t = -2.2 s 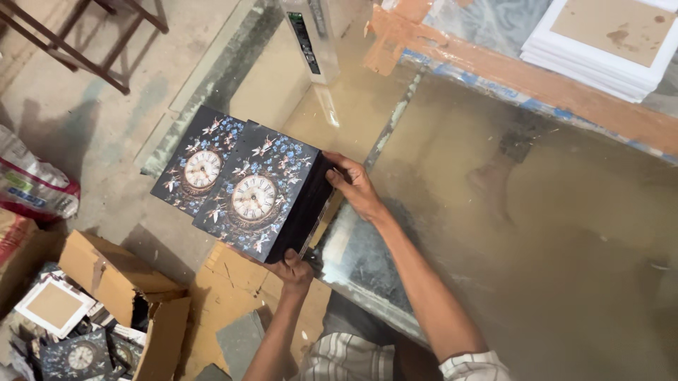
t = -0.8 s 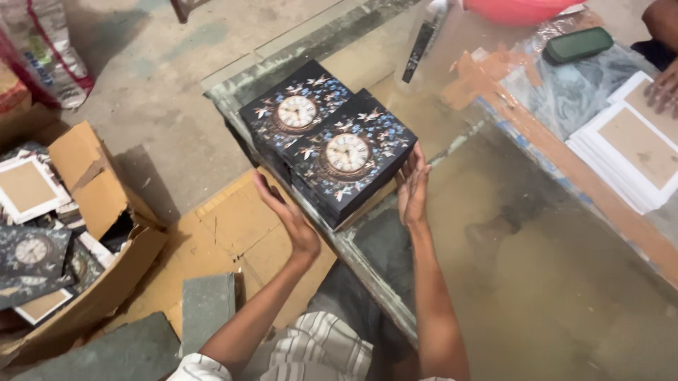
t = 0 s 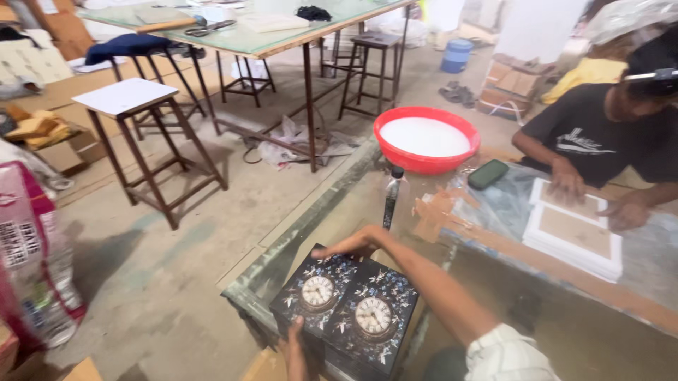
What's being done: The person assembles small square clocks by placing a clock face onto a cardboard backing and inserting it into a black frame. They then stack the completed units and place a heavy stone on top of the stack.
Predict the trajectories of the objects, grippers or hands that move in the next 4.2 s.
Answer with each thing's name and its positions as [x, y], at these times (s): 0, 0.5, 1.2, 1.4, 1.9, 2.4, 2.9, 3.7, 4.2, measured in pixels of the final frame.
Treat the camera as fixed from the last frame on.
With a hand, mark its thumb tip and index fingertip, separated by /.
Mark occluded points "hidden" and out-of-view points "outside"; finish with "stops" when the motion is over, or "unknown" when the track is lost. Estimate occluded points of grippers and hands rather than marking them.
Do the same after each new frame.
stack of black clock-print covers: [316, 291] [306, 300] [303, 307] [295, 312] [274, 352] [277, 372] outside outside outside
left hand: [296, 316]/[288, 306] [298, 300]/[286, 306] [287, 298]/[275, 308] [285, 306]/[273, 315] [262, 342]/[248, 352] [296, 365]/[275, 364] outside/[495, 329] outside/[565, 350] outside
right hand: [318, 246]/[328, 256] [311, 280]/[320, 277] [304, 295]/[327, 283] [301, 291]/[325, 285] [288, 322]/[314, 306] outside/[348, 306] outside outside outside

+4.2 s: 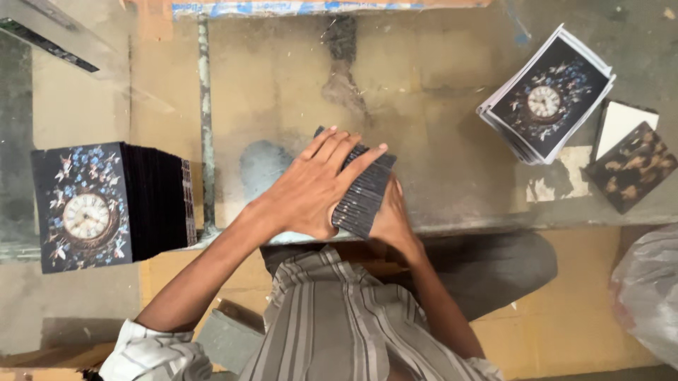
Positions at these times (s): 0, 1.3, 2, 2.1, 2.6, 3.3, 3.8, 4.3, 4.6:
stack of black clock-print covers: [360, 188] [103, 200] outside outside outside outside [353, 232] [364, 257] [380, 256]
left hand: [331, 226]/[375, 144] [48, 293]/[96, 224] outside outside/[9, 232] outside outside [324, 309]/[330, 316] [299, 344]/[288, 361] outside
right hand: [347, 216]/[374, 162] [137, 102]/[126, 59] [113, 173]/[83, 109] [108, 173]/[80, 107] [116, 174]/[78, 106] [236, 162]/[200, 127] [309, 205]/[261, 208] [340, 197]/[319, 194] [339, 209]/[321, 210]

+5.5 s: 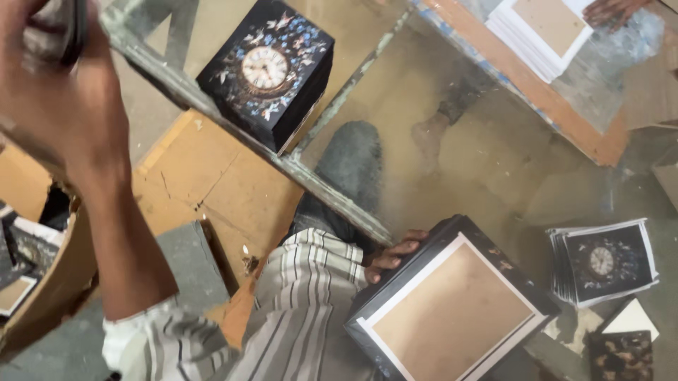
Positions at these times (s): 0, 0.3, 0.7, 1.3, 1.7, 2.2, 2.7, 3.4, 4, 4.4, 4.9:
stack of black clock-print covers: [453, 307] [486, 350] [450, 286] [449, 218] [465, 230] [463, 233] [477, 236] [488, 229] [490, 219] [447, 199] [476, 226]
loose clock-print cover with white-edged cardboard back: [53, 30] [440, 257] [451, 268] hidden hidden hidden hidden hidden hidden hidden hidden
left hand: [101, 38]/[74, 18] [422, 377]/outside outside/[460, 348] [433, 245]/[431, 174] [455, 246]/[461, 189] [457, 211]/[452, 182] [478, 232]/[464, 207] [511, 275]/[506, 188] [498, 253]/[500, 165] [458, 196]/[456, 137] [436, 222]/[505, 120]
right hand: [443, 248]/[430, 234] [452, 265]/[433, 245] [477, 275]/[460, 249] [499, 214]/[469, 203] [503, 239]/[494, 233] [501, 248]/[502, 238] [501, 246]/[502, 239] [506, 263]/[496, 243] [490, 254]/[497, 235] [446, 220]/[428, 208] [460, 251]/[476, 229]

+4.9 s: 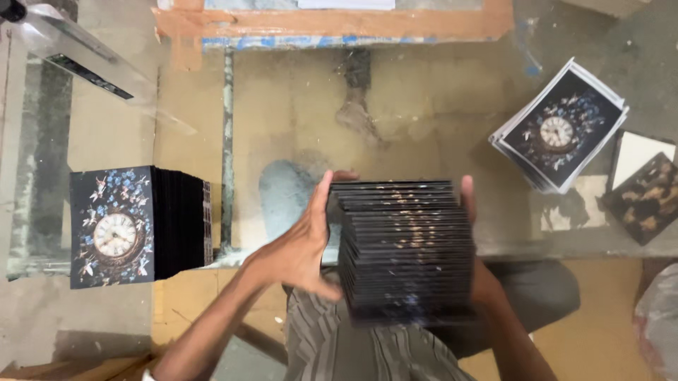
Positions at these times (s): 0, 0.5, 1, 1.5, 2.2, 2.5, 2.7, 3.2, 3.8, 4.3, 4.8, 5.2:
stack of black clock-print covers: [403, 249] [374, 240] [368, 243] [369, 232] [390, 238] [388, 252] [386, 248] [384, 240] [372, 253] [397, 252] [390, 247] [372, 252]
left hand: [343, 292]/[324, 172] [347, 273]/[336, 188] [344, 277]/[346, 189] [337, 271]/[377, 192] [364, 281]/[376, 201] [354, 294]/[380, 210] [353, 286]/[382, 207] [348, 280]/[381, 193] [363, 293]/[381, 210] [356, 282]/[371, 198] [340, 280]/[373, 193] [329, 285]/[375, 204]
right hand: [423, 263]/[426, 228] [385, 288]/[403, 211] [390, 299]/[388, 196] [376, 280]/[410, 204] [396, 293]/[417, 204] [395, 304]/[433, 210] [397, 326]/[445, 212] [407, 310]/[445, 201] [379, 306]/[394, 202] [411, 302]/[447, 205] [393, 291]/[420, 226] [373, 292]/[401, 221]

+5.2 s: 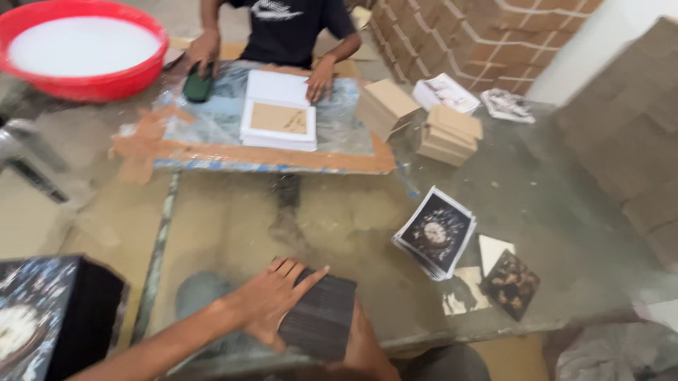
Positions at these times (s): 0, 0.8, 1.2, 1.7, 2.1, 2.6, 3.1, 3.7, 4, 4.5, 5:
stack of black clock-print covers: [318, 314] [313, 371] outside [34, 334] [54, 306] [28, 301] [22, 295] [22, 298] [40, 298] [27, 293] [27, 293]
left hand: [277, 350]/[321, 266] outside/[256, 330] outside/[168, 358] outside/[46, 305] outside/[35, 304] outside/[3, 301] outside outside/[6, 292] outside/[31, 294] outside outside
right hand: [318, 360]/[342, 288] [372, 380]/[348, 318] outside/[264, 370] [112, 272]/[117, 274] [85, 299]/[119, 272] [176, 328]/[179, 291] outside/[147, 307] outside/[148, 311] outside/[155, 313] outside/[152, 315] outside/[143, 313]

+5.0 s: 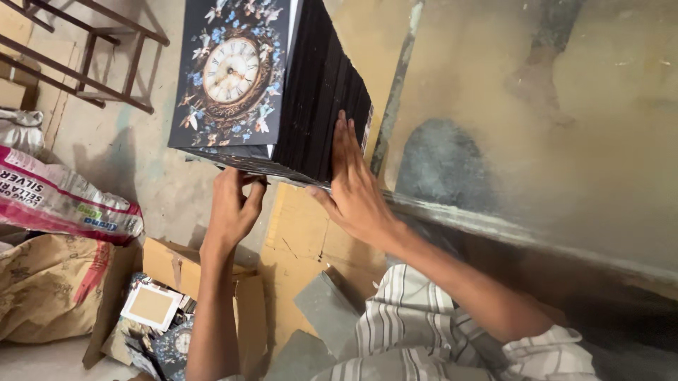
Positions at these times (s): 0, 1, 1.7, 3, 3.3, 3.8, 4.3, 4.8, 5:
stack of black clock-print covers: [339, 122] [347, 126] [346, 133] [351, 159] [351, 154] [349, 151] [342, 136] [322, 137] [322, 137]
stack of black clock-print covers: [252, 79] [266, 76] [266, 86] [265, 119] [270, 111] [270, 118] [268, 107] [239, 81] [239, 81]
left hand: [256, 179]/[255, 167] [340, 167]/[242, 164] [338, 174]/[246, 158] [265, 210]/[234, 185] [340, 202]/[233, 195] [336, 201]/[243, 198] [309, 181]/[184, 178] [288, 127]/[143, 70] [282, 136]/[146, 72]
right hand: [312, 185]/[343, 125] [355, 82]/[343, 64] [362, 77]/[346, 55] [334, 69]/[325, 75] [335, 51]/[323, 68] [335, 68]/[323, 86] [321, 34]/[306, 52] [444, 43]/[418, 28] [542, 109]/[519, 90]

